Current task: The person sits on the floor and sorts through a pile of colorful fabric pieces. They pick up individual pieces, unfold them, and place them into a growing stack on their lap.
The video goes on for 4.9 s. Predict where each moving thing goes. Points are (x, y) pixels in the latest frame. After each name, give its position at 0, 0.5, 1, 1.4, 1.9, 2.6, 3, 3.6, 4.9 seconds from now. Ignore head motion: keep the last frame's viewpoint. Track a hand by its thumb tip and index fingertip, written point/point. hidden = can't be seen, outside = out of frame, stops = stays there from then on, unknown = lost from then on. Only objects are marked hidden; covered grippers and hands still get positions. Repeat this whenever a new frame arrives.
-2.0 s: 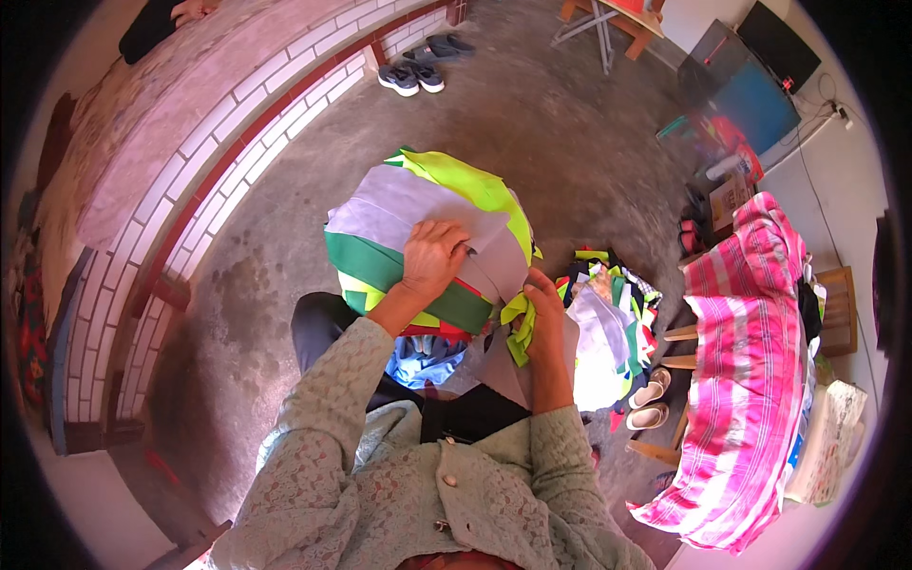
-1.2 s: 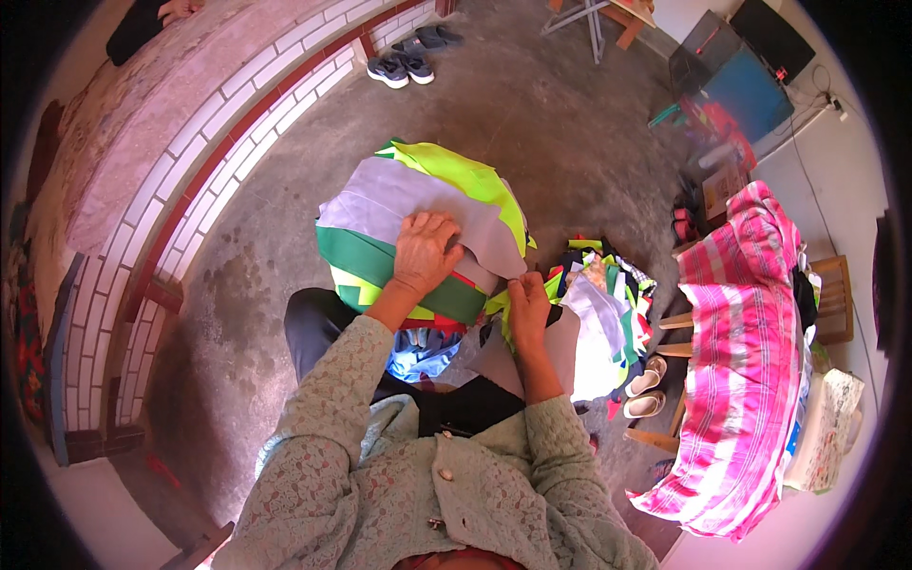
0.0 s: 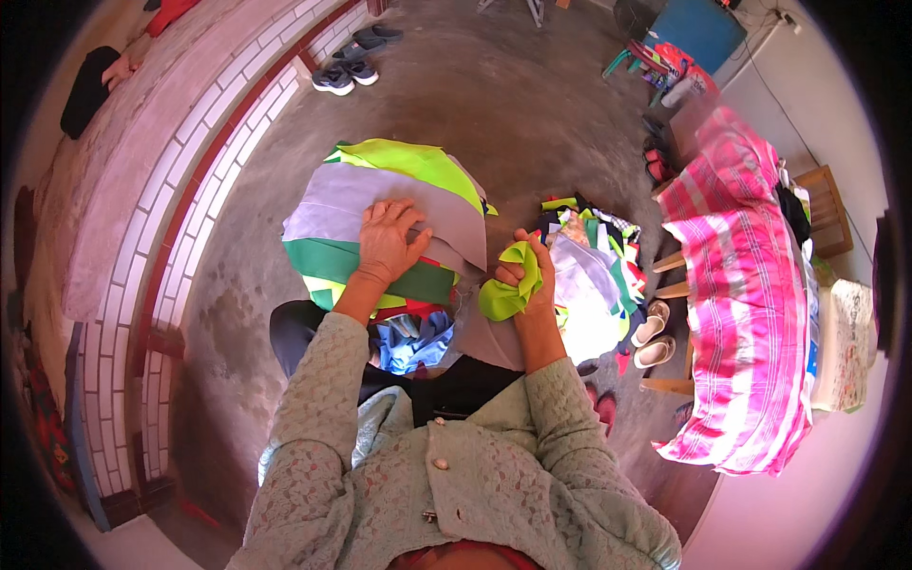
neon yellow-green fabric piece: (513, 278) (494, 273) (440, 244) (420, 229) (422, 127) (356, 165) stops
neon yellow-green fabric piece: (500, 299) (494, 307) (498, 300) (495, 301) (496, 302) (491, 302) (498, 293) (475, 278) (479, 213)
left hand: (428, 233)/(421, 218) (474, 254)/(473, 245) (400, 212)/(403, 210) (407, 203)/(406, 205) (385, 110)/(393, 109) (324, 176)/(314, 174) (488, 292)/(479, 269) (464, 278)/(454, 272) (410, 247)/(407, 231)
right hand: (535, 238)/(520, 234) (507, 235)/(485, 239) (498, 237)/(483, 239) (493, 241)/(476, 244) (491, 244)/(476, 245) (491, 243)/(476, 244) (497, 235)/(478, 239) (515, 226)/(482, 228) (505, 192)/(508, 161)

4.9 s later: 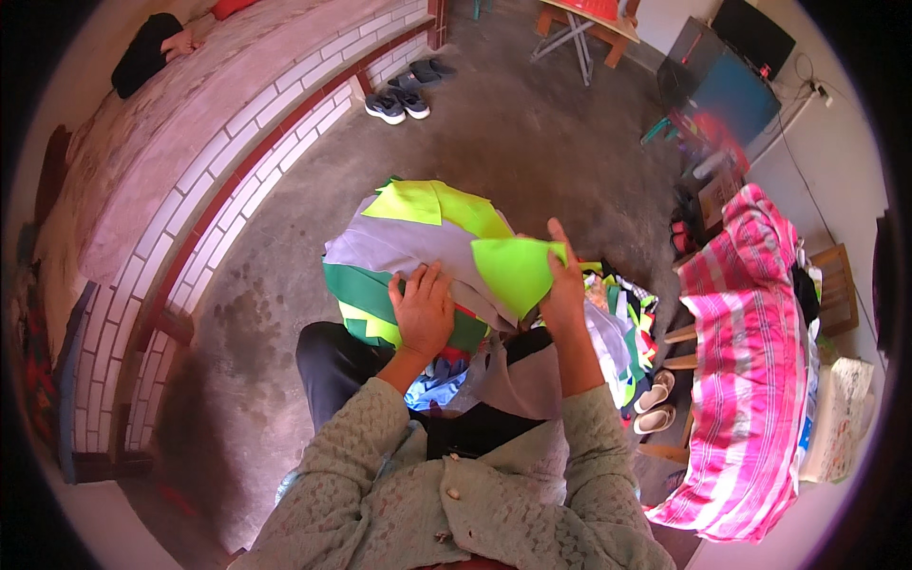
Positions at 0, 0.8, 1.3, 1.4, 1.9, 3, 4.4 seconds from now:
neon yellow-green fabric piece: (516, 271) (466, 219) (469, 222) (466, 218) (463, 220) (468, 226) (468, 226)
long grey fabric piece: (516, 382) (516, 382) (516, 382) (516, 382) (516, 382) (517, 378) (537, 366)
left hand: (446, 293)/(446, 277) (449, 299)/(449, 283) (446, 296)/(445, 282) (446, 297)/(446, 283) (441, 299)/(443, 281) (437, 292)/(439, 277) (464, 370)/(468, 343)
right hand: (544, 255)/(551, 225) (446, 267)/(441, 229) (463, 262)/(463, 230) (458, 251)/(461, 221) (444, 255)/(448, 223) (568, 371)/(551, 371) (635, 359)/(633, 348)

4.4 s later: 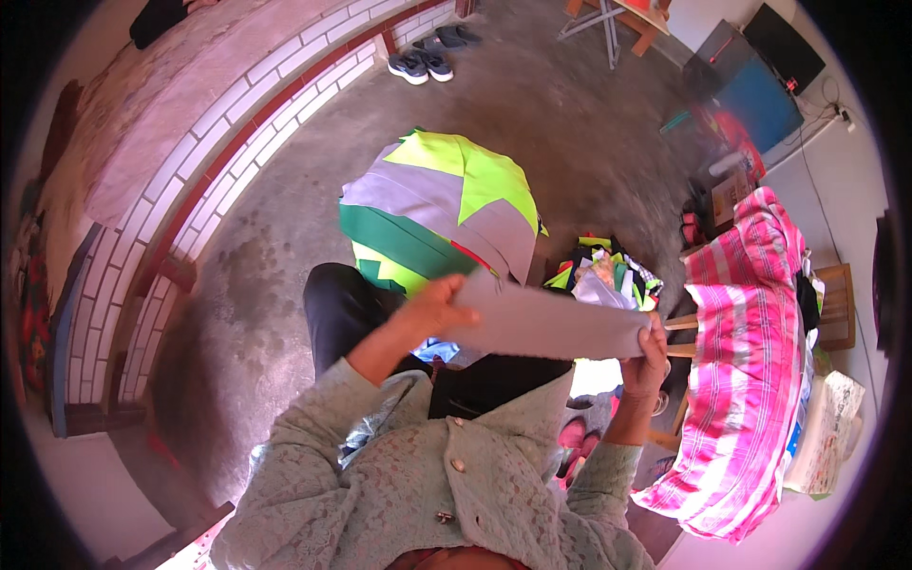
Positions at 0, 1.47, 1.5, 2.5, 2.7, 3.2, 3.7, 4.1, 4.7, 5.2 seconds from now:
long grey fabric piece: (549, 323) (432, 250) (435, 249) (427, 258) (430, 258) stops
large pale curved fabric piece: (598, 292) (598, 292) (598, 292) (598, 292) (598, 292) (598, 292) (600, 302) (603, 309) (657, 322) (698, 336)
tapered grey fabric piece: hidden hidden hidden hidden hidden hidden hidden hidden (668, 356) (658, 325)
left hand: (477, 319)/(483, 293) (465, 222)/(454, 188) (468, 224)/(456, 189) (458, 225)/(451, 192) (463, 226)/(449, 192) (468, 226)/(451, 195) (470, 224)/(450, 195) (470, 223)/(451, 194) (465, 229)/(454, 195) (462, 226)/(457, 193)
right hand: (645, 328)/(644, 317) (475, 306)/(495, 286) (477, 304)/(497, 285) (557, 359)/(554, 360) (555, 364)/(556, 364) (593, 317)/(607, 307) (601, 309)/(604, 296) (585, 326)/(589, 317) (674, 361)/(677, 354) (674, 332)/(679, 330)

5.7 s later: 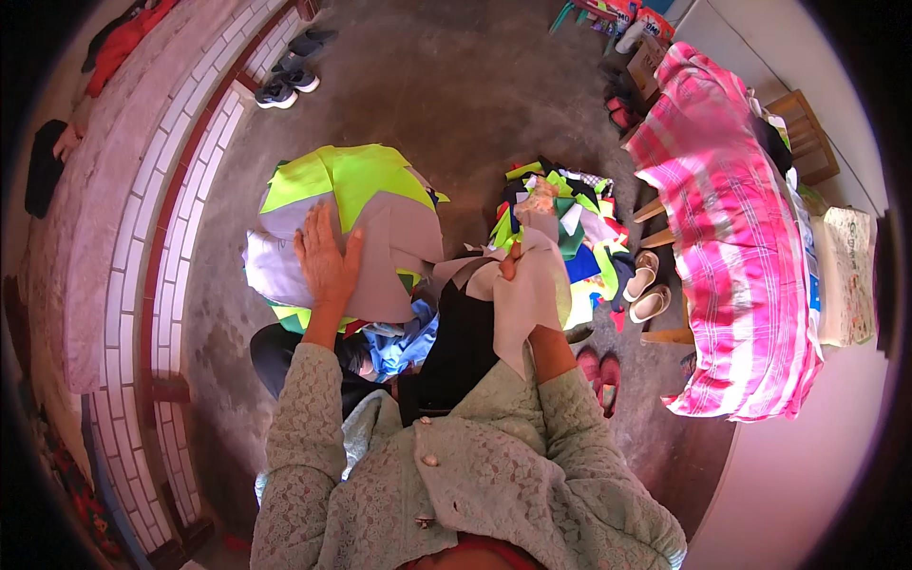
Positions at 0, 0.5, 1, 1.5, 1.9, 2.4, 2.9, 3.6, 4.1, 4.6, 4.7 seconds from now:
large pale curved fabric piece: (524, 296) (481, 308) (469, 311) (444, 293) (435, 277) (442, 153) (360, 163) (325, 186) stops
tapered grey fabric piece: (470, 275) (460, 264) (483, 264) (518, 266) (551, 261) (532, 309) (521, 319) stops
left hand: (358, 233)/(326, 205) (427, 287)/(416, 270) (451, 305)/(460, 297) (382, 282)/(400, 269) (369, 254)/(390, 236) (394, 50)/(418, 67) (286, 155)/(273, 161) (233, 191)/(225, 183) (279, 237)/(245, 220) (285, 258)/(275, 247) (276, 254)/(271, 245)
right hand: (507, 271)/(514, 269) (486, 280)/(485, 265) (493, 282)/(482, 269) (562, 276)/(548, 268) (600, 282)/(589, 274) (549, 320)/(542, 311) (535, 323)/(532, 316) stops

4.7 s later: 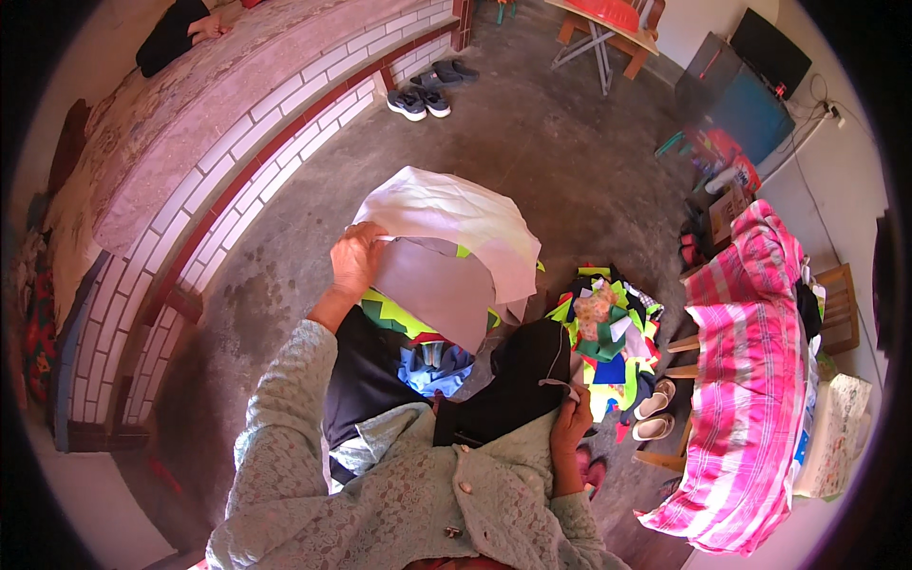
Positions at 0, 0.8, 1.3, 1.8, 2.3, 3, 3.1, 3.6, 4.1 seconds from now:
tapered grey fabric piece: (563, 386) (565, 386) (564, 386) (566, 388) (539, 339) (488, 345) (479, 336) (444, 250) (444, 277)
left hand: (381, 243)/(381, 234) (382, 237)/(388, 221) (382, 244)/(388, 233) (386, 267)/(387, 258) (474, 356)/(473, 317) (438, 333)/(435, 318) (428, 321)/(425, 304) (382, 226)/(373, 206) (370, 254)/(364, 235)
right hand: (573, 397)/(572, 388) (573, 396)/(571, 387) (573, 395)/(571, 388) (574, 394)/(572, 387) (589, 352)/(575, 335) (563, 327)/(562, 316) (565, 319)/(566, 309) (552, 270)/(561, 260) (523, 305)/(527, 299)

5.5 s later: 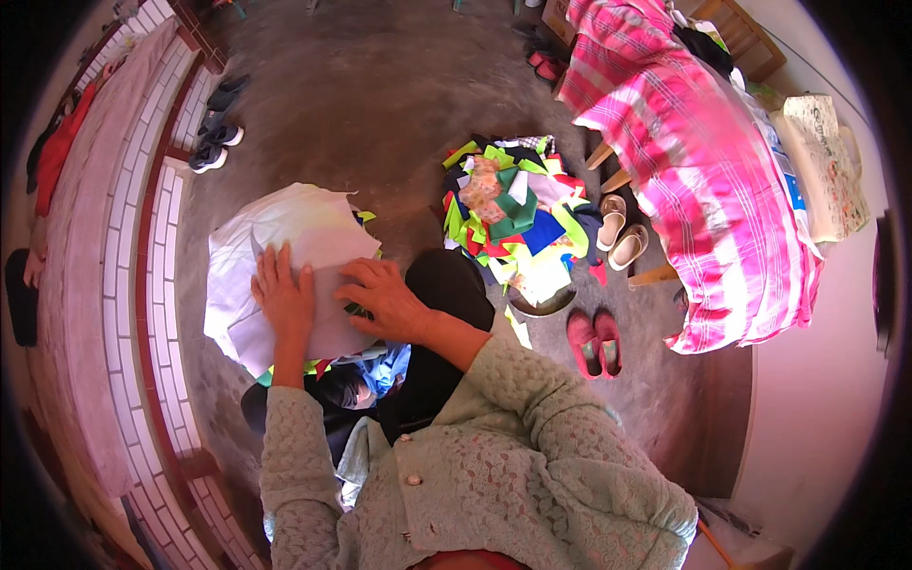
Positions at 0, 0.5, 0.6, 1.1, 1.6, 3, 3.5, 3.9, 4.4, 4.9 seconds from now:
dark green fabric piece: (514, 211) (514, 211) (514, 211) (514, 211) (504, 204) (517, 205) (539, 177) (549, 185) (436, 245) (407, 256)
left hand: (305, 269)/(282, 246) (301, 275)/(282, 250) (300, 276)/(281, 251) (302, 278)/(279, 257) (301, 277)/(278, 259) (305, 282)/(280, 263) (315, 277)/(291, 255) (322, 266)/(296, 245) (322, 260)/(297, 243) (277, 292)/(278, 262)
right hand: (359, 319)/(344, 296) (495, 221)/(496, 213) (512, 237)/(513, 232) (520, 238)/(539, 236) (515, 207)/(516, 209) (531, 205)/(538, 199) (552, 182)/(560, 175) (574, 167)/(567, 155) (464, 248)/(457, 231) (456, 267)/(443, 250)

